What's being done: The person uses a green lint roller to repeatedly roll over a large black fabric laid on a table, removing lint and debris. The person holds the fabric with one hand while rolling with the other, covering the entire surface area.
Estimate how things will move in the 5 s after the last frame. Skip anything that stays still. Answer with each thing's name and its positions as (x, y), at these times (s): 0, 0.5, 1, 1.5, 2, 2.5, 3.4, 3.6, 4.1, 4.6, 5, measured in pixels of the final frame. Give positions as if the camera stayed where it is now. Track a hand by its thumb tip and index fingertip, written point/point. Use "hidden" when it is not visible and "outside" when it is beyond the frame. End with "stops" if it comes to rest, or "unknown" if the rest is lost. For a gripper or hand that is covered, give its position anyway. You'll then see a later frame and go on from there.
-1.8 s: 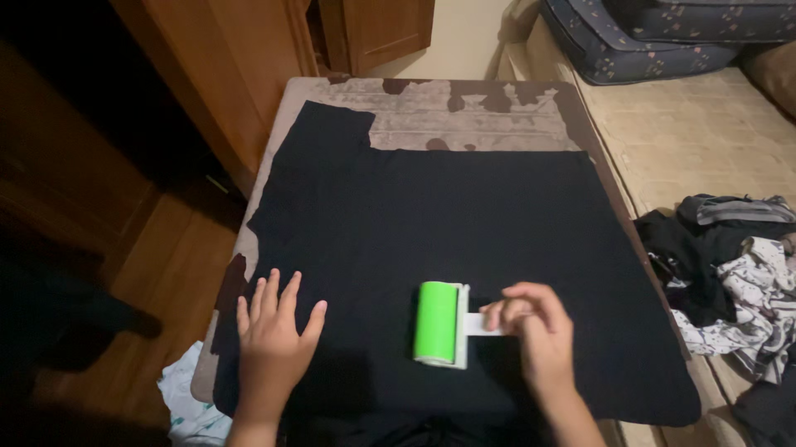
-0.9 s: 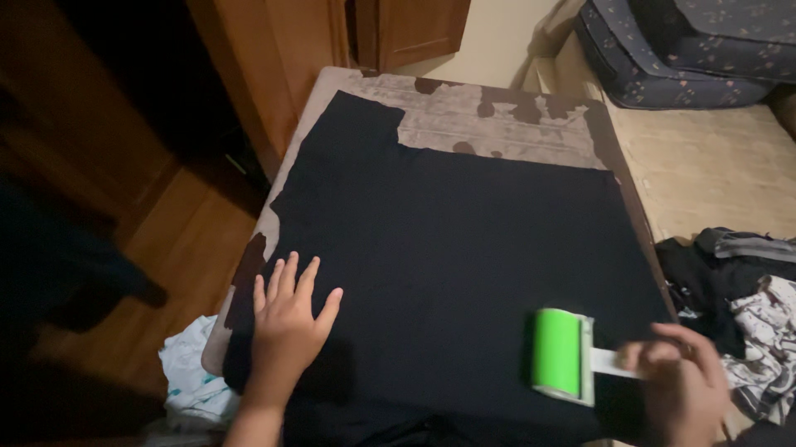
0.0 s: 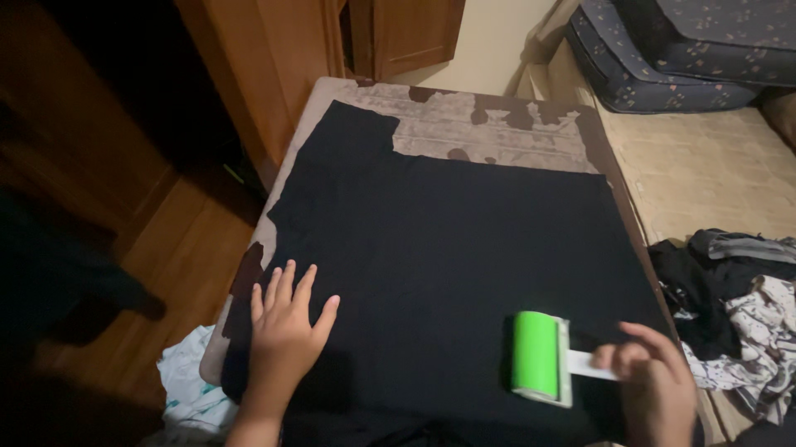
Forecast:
green lint roller with white handle: (547, 359) (485, 342) (478, 342) (575, 363) (474, 354) (488, 353) (424, 366) (460, 358) (579, 356) (428, 354) (532, 345)
right hand: (638, 359)/(623, 329) (551, 349)/(543, 336) (541, 383)/(542, 354) (663, 383)/(666, 351) (528, 349)/(526, 314) (545, 342)/(559, 306) (479, 337)/(487, 315) (520, 337)/(528, 319) (654, 352)/(673, 335) (486, 337)/(502, 315) (599, 340)/(618, 322)

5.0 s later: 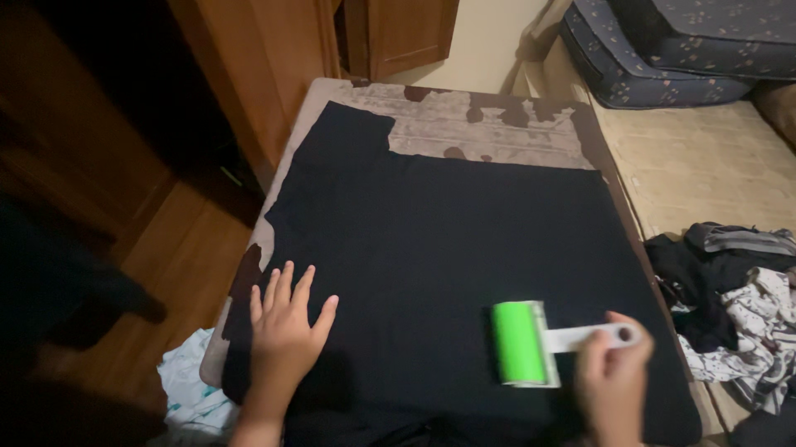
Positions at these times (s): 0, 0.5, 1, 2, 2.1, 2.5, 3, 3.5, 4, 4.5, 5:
green lint roller with white handle: (532, 341) (513, 340) (437, 346) (411, 344) (416, 345) (522, 346) (443, 337) (400, 336) (384, 325) (360, 259) (327, 350)
left hand: (332, 299)/(307, 268) (334, 301)/(307, 269) (335, 302)/(309, 269) (334, 303)/(308, 272) (334, 304)/(308, 272) (320, 302)/(294, 272) (341, 325)/(329, 296) (479, 406)/(483, 357) (431, 381)/(419, 340) (382, 266)/(371, 266) (328, 352)/(313, 360)
right hand: (599, 335)/(617, 317) (576, 329)/(594, 311) (495, 324)/(508, 306) (467, 342)/(475, 344) (470, 342)/(478, 343) (583, 348)/(605, 325) (498, 332)/(517, 303) (455, 352)/(468, 315) (421, 373)/(422, 351) (467, 331)/(479, 299) (479, 325)/(489, 299)

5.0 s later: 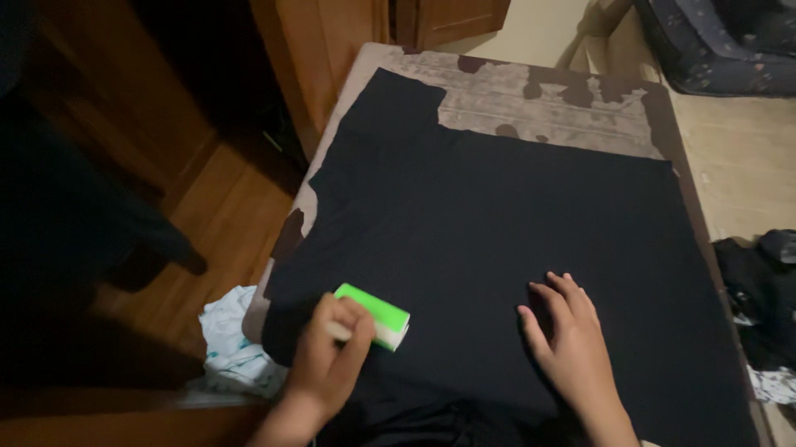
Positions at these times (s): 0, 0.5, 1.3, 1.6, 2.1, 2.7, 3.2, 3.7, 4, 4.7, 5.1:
green lint roller with white handle: (368, 318) (418, 214) (335, 308) (373, 227) (367, 239) (362, 257) (387, 221) (301, 342) (329, 316) (307, 292) (309, 305)
left hand: (369, 320)/(354, 327) (421, 231)/(412, 222) (328, 319)/(316, 313) (376, 232)/(361, 229) (369, 256)/(356, 246) (355, 283)/(345, 275) (387, 252)/(377, 245) (288, 351)/(275, 329) (317, 320)/(308, 312) (287, 286)/(277, 270) (286, 298)/(284, 281)

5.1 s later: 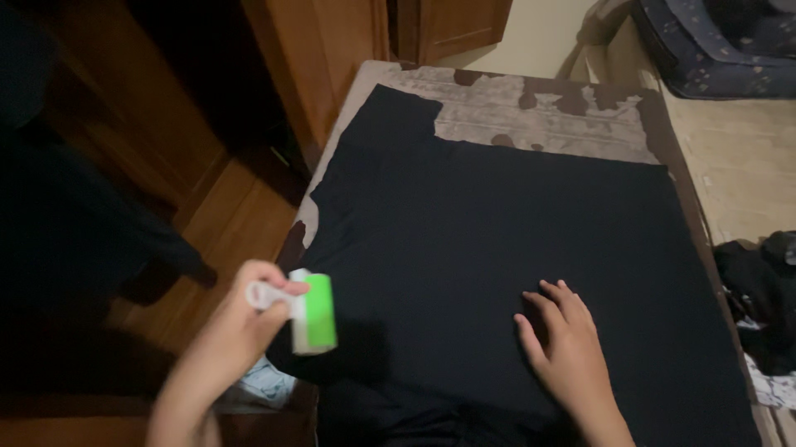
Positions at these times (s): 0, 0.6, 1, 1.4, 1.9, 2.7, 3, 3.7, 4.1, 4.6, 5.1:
green lint roller with white handle: (308, 310) (433, 306) (338, 302) (483, 323) (476, 319) (518, 319) (524, 319) (421, 310) (546, 347) (388, 327) (440, 330)
left hand: (286, 304)/(284, 288) (411, 292)/(409, 287) (298, 281)/(295, 283) (454, 300)/(451, 295) (433, 300)/(426, 282) (475, 321)/(479, 297) (481, 316)/(485, 293) (379, 309)/(384, 292) (497, 340)/(503, 314) (349, 328)/(353, 307) (398, 331)/(399, 319)
right hand: (519, 320)/(530, 295) (585, 326)/(603, 301) (622, 329)/(639, 307) (622, 331)/(638, 308) (623, 330)/(640, 308) (620, 331)/(639, 308) (619, 330)/(637, 307) (619, 328)/(636, 308) (623, 325)/(642, 305) (623, 325)/(638, 302) (690, 321)/(692, 305)

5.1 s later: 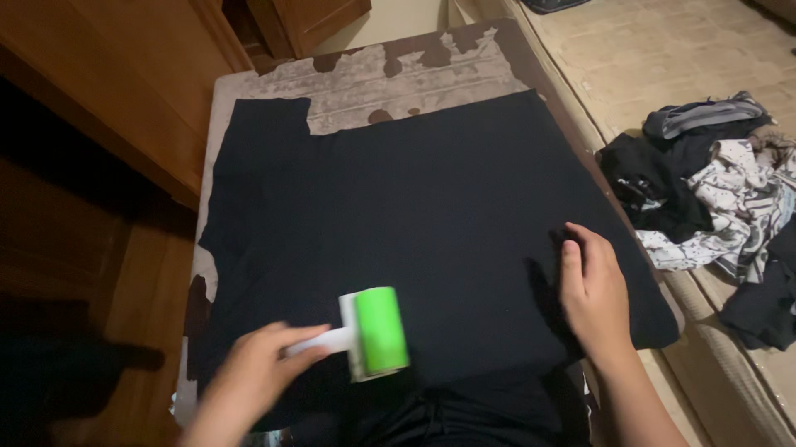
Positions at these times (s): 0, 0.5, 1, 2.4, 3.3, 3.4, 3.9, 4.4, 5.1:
green lint roller with white handle: (369, 333) (525, 320) (338, 352) (417, 305) stops
black T-shirt: (396, 242) (396, 242) (396, 242) (396, 242) (391, 240) (389, 234) (386, 217) (381, 243) (381, 243)
left hand: (321, 354)/(323, 340) (478, 334)/(475, 307) (294, 372)/(292, 354) (323, 212)/(300, 191) (322, 161)/(293, 142) (318, 156)/(290, 138) (313, 136)/(284, 117) (306, 198)/(279, 169) (259, 337)/(216, 315)
right hand: (571, 244)/(572, 227) (633, 241)/(610, 227) (539, 266)/(547, 250) (459, 196)/(468, 158) (425, 148)/(439, 117) (423, 143)/(437, 112) (416, 123)/(430, 94) (447, 181)/(463, 140) (511, 281)/(533, 241)

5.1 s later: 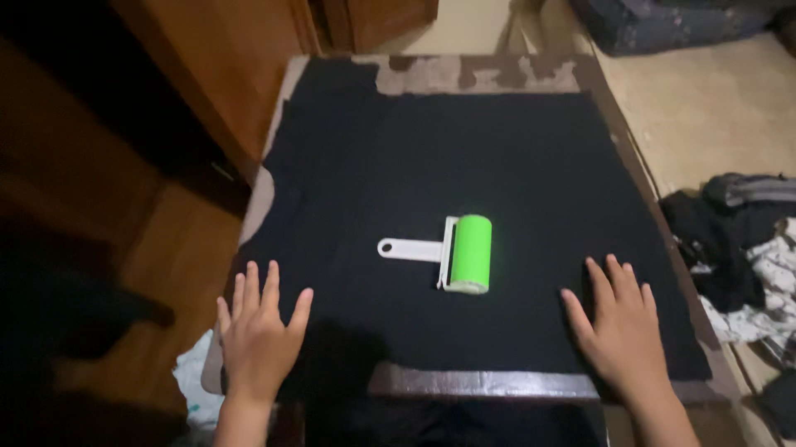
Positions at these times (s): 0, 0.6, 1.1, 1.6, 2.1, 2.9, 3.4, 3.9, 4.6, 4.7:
green lint roller with white handle: (459, 253) (459, 253) (459, 253) (476, 265) (474, 272) (497, 271) (613, 301) (686, 284) (667, 280) (667, 251)
left hand: (306, 298)/(269, 268) (315, 268)/(278, 242) (319, 244)/(280, 221) (418, 282)/(420, 254) (414, 299)/(412, 272) (440, 314)/(438, 290) (571, 354)/(571, 338) (607, 324)/(610, 293) (573, 229)/(570, 197) (569, 223)/(570, 197)
right hand: (568, 296)/(596, 260) (599, 310)/(620, 277) (572, 328)/(595, 289) (612, 343)/(640, 311) (540, 285)/(540, 266) (683, 306)/(680, 301) (561, 375)/(593, 329) (629, 316)/(648, 304) (674, 328)/(695, 318) (673, 288)/(690, 282)

